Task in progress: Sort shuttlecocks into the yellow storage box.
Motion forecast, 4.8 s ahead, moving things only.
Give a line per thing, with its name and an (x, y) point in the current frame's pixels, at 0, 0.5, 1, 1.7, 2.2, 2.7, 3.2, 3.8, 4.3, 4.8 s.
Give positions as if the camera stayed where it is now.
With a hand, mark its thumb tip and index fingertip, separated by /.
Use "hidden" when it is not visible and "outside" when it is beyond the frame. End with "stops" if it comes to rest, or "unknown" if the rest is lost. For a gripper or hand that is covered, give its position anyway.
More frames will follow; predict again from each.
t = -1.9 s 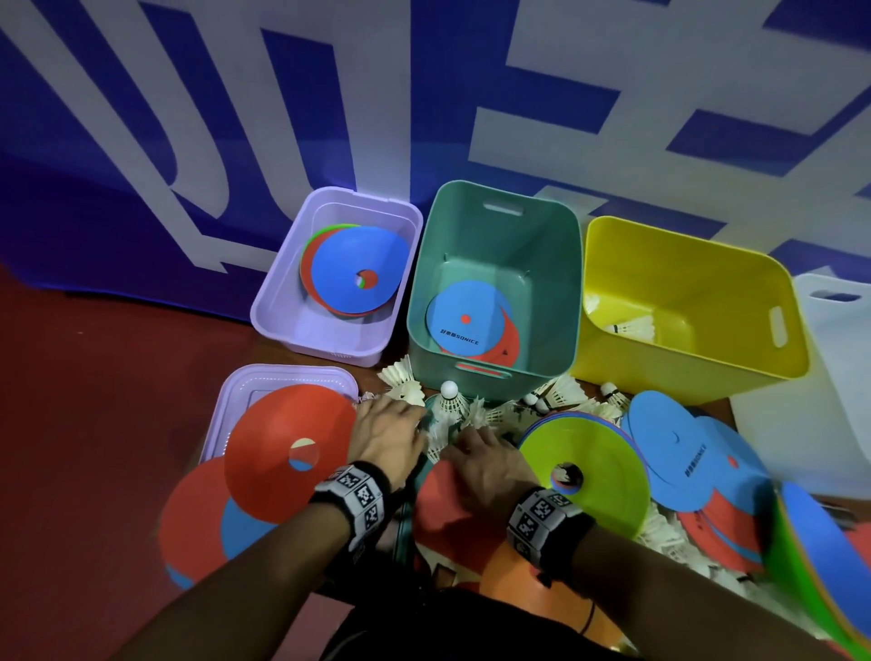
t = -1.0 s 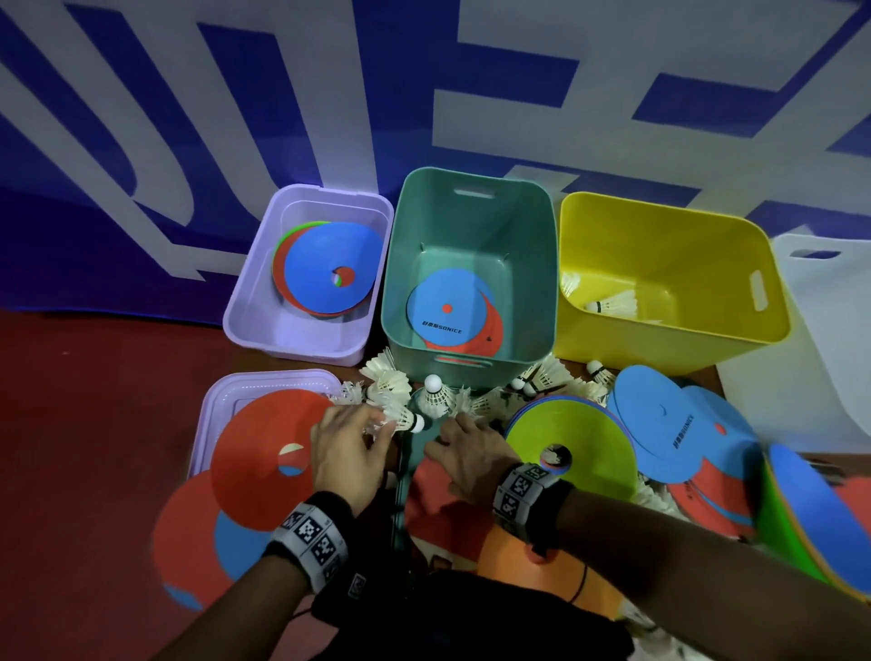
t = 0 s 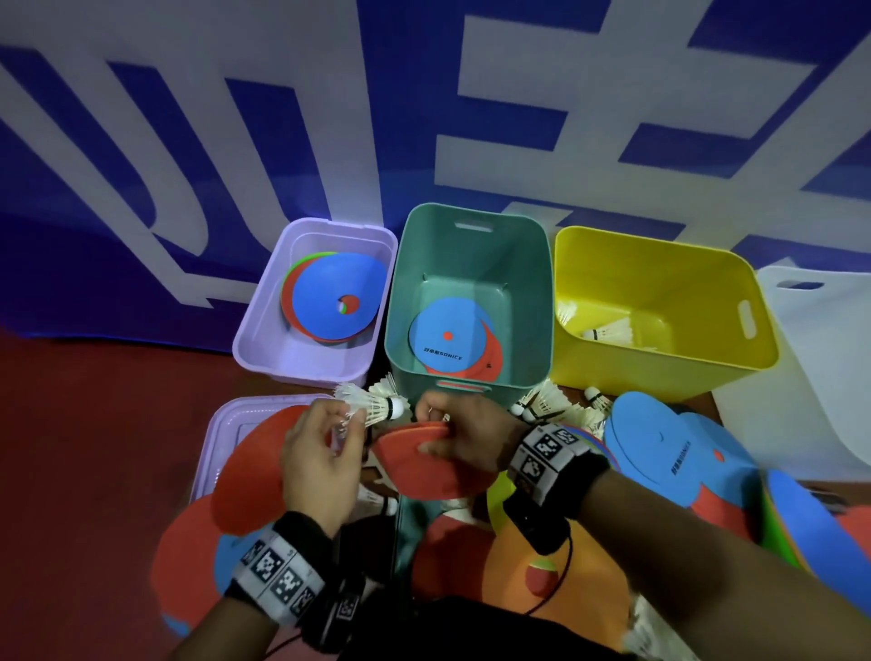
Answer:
white feather shuttlecock: (374, 405) (479, 325) (619, 308) (642, 326) (610, 317) (617, 328) (606, 317) stops
red table tennis paddle: (427, 461) (582, 352) (809, 333) (869, 384) (816, 413) (820, 423) stops
yellow-green disc cone: (506, 497) (506, 497) (506, 497) (506, 497) (506, 497) (506, 497) (506, 497) (506, 497) (523, 475) (529, 443)
left hand: (359, 415)/(348, 419) (487, 323)/(467, 326) (665, 295)/(638, 294) (689, 306)/(679, 309) (651, 290)/(643, 294) (662, 292)/(645, 281) (641, 310)/(647, 309) (531, 457)/(531, 409) (520, 442)/(494, 454) (515, 412)/(491, 432)
right hand: (423, 452)/(426, 430) (595, 323)/(621, 321) (844, 317)/outside outside (828, 371)/(846, 372) (826, 323)/(854, 306) (709, 363)/(707, 357) (607, 429)/(601, 423) (594, 450)/(574, 427) (619, 411)/(624, 395)

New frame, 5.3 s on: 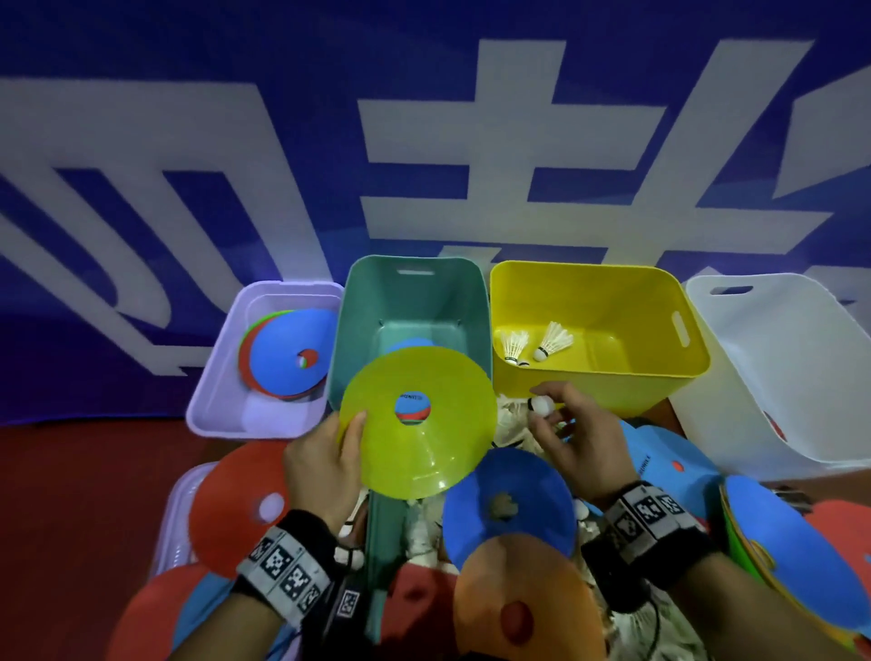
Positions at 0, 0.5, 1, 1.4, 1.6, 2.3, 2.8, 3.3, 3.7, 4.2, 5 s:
yellow-green disc cone: (416, 420) (319, 380) (273, 342) (244, 334) (270, 356) (276, 349) (271, 346) (257, 347) stops
frayed white shuttlecock: (521, 412) (479, 390) (437, 365) (437, 334) (513, 312) (527, 332) (527, 332) hidden hidden hidden hidden
white feather shuttlecock: (394, 462) (394, 462) (394, 462) (394, 462) (394, 462) (394, 462) (394, 462) (394, 462) (394, 462) (394, 469) (366, 454)
blue disc cone: (509, 504) (509, 504) (509, 504) (509, 504) (509, 504) (509, 504) (509, 504) (509, 504) (509, 504) (492, 510) (469, 478)
left hand: (363, 413)/(357, 436) (253, 402)/(262, 430) (207, 361)/(215, 368) (196, 370)/(199, 372) (218, 377)/(217, 384) (242, 375)/(238, 376) (263, 369)/(229, 336) (294, 401)/(294, 376) (387, 477)/(387, 449) (391, 478)/(382, 466) (354, 437)/(336, 458)
right hand: (531, 415)/(533, 399) (494, 396)/(493, 379) (453, 376)/(449, 358) (455, 346)/(448, 331) (524, 320)/(525, 307) (539, 331)/(542, 326) (523, 330)/(532, 318) (501, 377)/(500, 369) (508, 484)/(501, 446) (496, 494)/(489, 464) (471, 415)/(473, 411)

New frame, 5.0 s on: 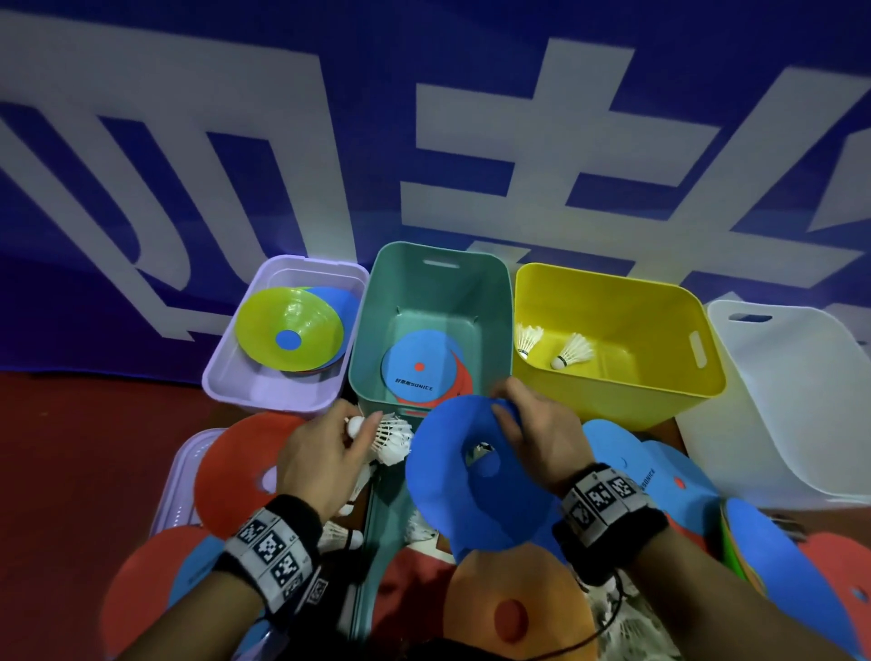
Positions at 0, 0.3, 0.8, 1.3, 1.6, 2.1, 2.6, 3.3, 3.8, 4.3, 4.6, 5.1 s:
white feather shuttlecock: (382, 435) (363, 414) (309, 342) (291, 302) (334, 302) (560, 321) (601, 366) stops
blue disc cone: (479, 470) (472, 466) (347, 357) (280, 320) (298, 346) stops
orange disc cone: (517, 609) (517, 609) (517, 609) (517, 609) (517, 609) (517, 609) (517, 609) (521, 622) (514, 577) (492, 505) (469, 450) (357, 332)
white feather shuttlecock: hidden hidden hidden hidden hidden hidden hidden hidden (588, 542) (589, 487) (556, 422) (503, 342)
left hand: (376, 416)/(355, 435) (343, 419)/(330, 423) (290, 357)/(263, 362) (264, 308)/(245, 305) (316, 299)/(297, 301) (548, 334)/(540, 322) (524, 518)/(511, 498) (494, 566)/(482, 556) (466, 529)/(466, 521) (424, 471)/(421, 478) (394, 425)/(386, 442) (290, 356)/(287, 361)
right hand: (492, 408)/(495, 404) (504, 403)/(496, 380) (404, 337)/(395, 315) (294, 319)/(306, 291) (355, 320)/(350, 304) (565, 307)/(583, 299) (622, 405)/(623, 403) (641, 626)/(642, 575) (591, 565)/(600, 559) (590, 508)/(600, 517) (558, 450)/(567, 450) (504, 366)/(505, 363)

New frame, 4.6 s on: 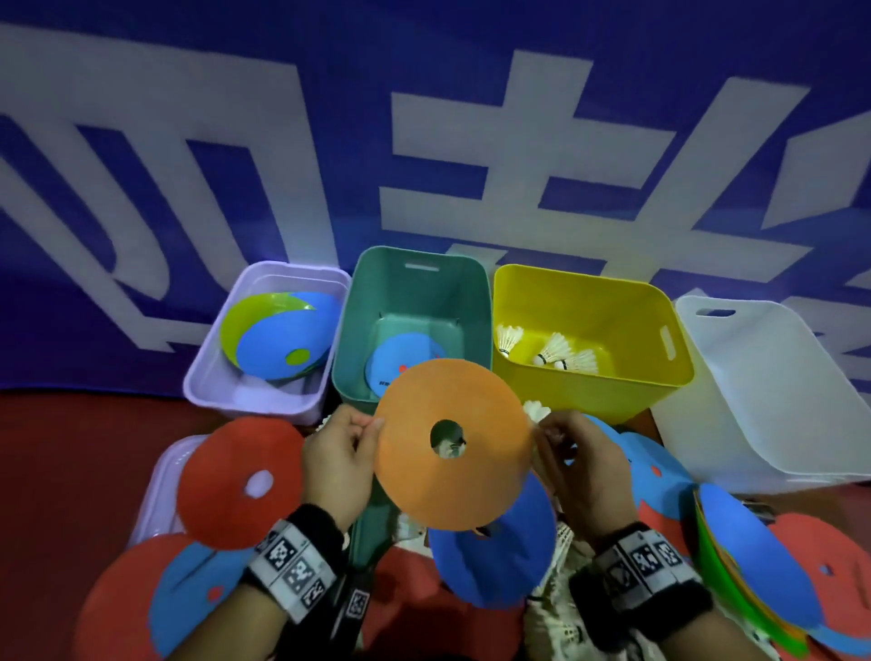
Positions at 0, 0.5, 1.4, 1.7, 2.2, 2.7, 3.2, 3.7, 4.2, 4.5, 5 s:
orange disc cone: (450, 443) (339, 332) (295, 313) (293, 311) (290, 322) stops
white feather shuttlecock: (535, 414) (480, 337) (520, 315) (514, 318) (511, 352) stops
white feather shuttlecock: hidden hidden hidden hidden hidden hidden hidden hidden (410, 470) (402, 467) (433, 408)
light blue flat disc: (595, 452) (595, 452) (595, 452) (595, 452) (595, 452) (595, 452) (595, 452) (587, 443) (587, 436) (570, 418) (537, 392)
left hand: (377, 421)/(369, 438) (272, 357)/(270, 362) (266, 336)/(258, 326) (281, 340)/(256, 318) (315, 362)/(309, 340) (403, 510)/(407, 488) (440, 507)/(435, 505) (415, 519)/(421, 476) (413, 497)/(411, 502) (399, 470)/(393, 474) (420, 404)/(412, 375)
right hand: (536, 440)/(545, 439) (483, 360)/(484, 358) (522, 314)/(526, 322) (511, 318)/(520, 316) (505, 357)/(512, 351) (534, 497)/(534, 472) (559, 475)/(565, 454) (554, 470)/(585, 447) (576, 449)/(582, 464) (590, 420)/(596, 445) (583, 364)/(577, 360)

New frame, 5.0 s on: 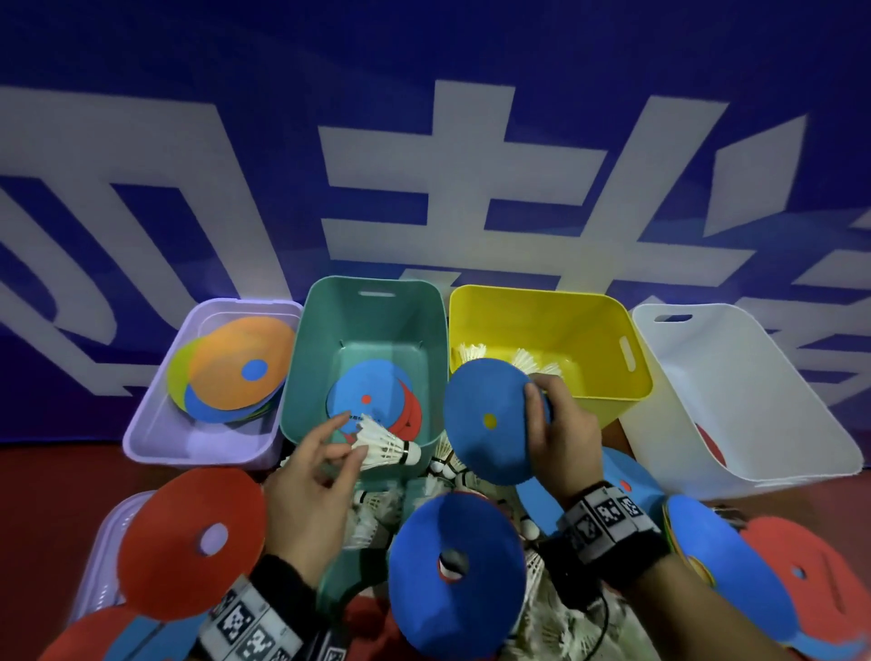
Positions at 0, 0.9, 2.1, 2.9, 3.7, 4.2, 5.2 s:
white feather shuttlecock: (386, 446) (456, 300) (499, 370) stops
light blue flat disc: (491, 421) hidden (391, 395) stops
light blue flat disc: (544, 504) (544, 504) (544, 504) (549, 458) (483, 472) (383, 510) (348, 411)
white feather shuttlecock: hidden hidden hidden hidden hidden (512, 483) (527, 417)
left hand: (364, 450)/(352, 420) (440, 283)/(443, 266) (473, 442)/(482, 436) (362, 532)/(365, 507) (404, 503)/(396, 471) (336, 509)/(354, 498) (311, 397)/(314, 392)
right hand: (531, 392)/(526, 387) (392, 365)/(392, 373) (546, 446)/(548, 435) (552, 483)/(540, 469) (514, 479)/(503, 470) (515, 491)/(508, 479) (546, 406)/(546, 402)

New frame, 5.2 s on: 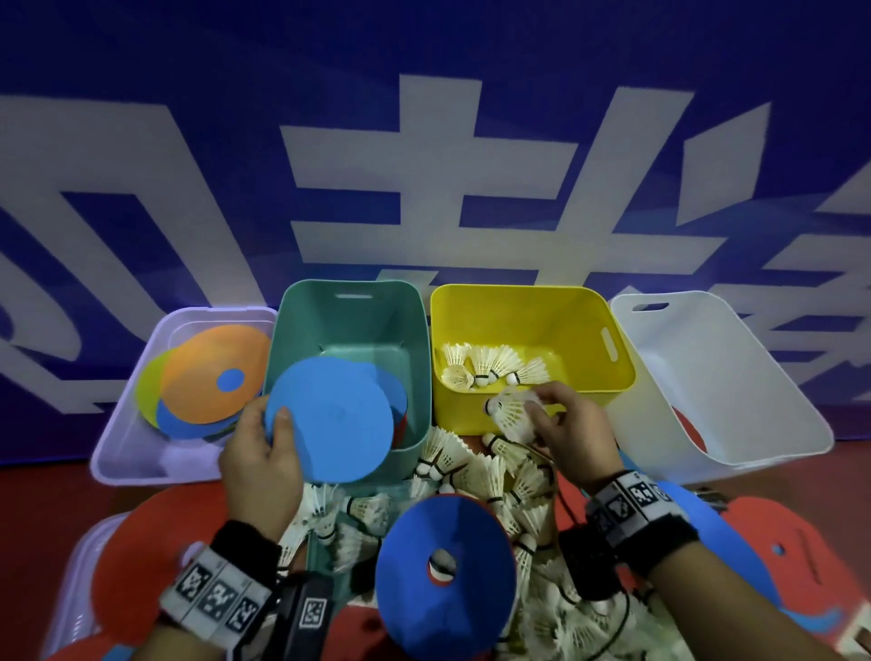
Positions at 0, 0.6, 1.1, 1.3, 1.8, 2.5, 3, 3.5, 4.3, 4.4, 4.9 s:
light blue flat disc: (329, 418) (364, 343) (365, 396) stops
white feather shuttlecock: (512, 413) (504, 328) (482, 342) (482, 342) (482, 342) (482, 342) (482, 342) (482, 342) hidden hidden hidden
blue disc cone: (445, 575) (445, 575) (445, 575) (445, 575) (445, 575) (436, 559) (385, 524) (205, 363) (204, 359) (209, 371) (198, 371)
white feather shuttlecock: hidden hidden hidden hidden hidden (530, 506) (478, 452) (417, 409) (452, 305) (464, 313) (463, 340)
left hand: (286, 409)/(290, 402) (338, 347)/(316, 307) (343, 408)/(349, 384) (351, 452)/(362, 432) (403, 557)/(395, 535) (379, 536)/(381, 551) (299, 503)/(305, 515) (150, 416)/(156, 400) (160, 370)/(129, 360) (176, 372)/(153, 359) (232, 387)/(226, 365)
right hand: (529, 403)/(529, 399) (523, 329)/(525, 310) (519, 393)/(513, 381) (527, 426)/(521, 417) (539, 521)/(534, 496) (524, 511)/(527, 507) (480, 461)/(486, 465) (418, 403)/(422, 403) (459, 302)/(466, 306) (471, 307)/(478, 312) (470, 342)/(477, 334)

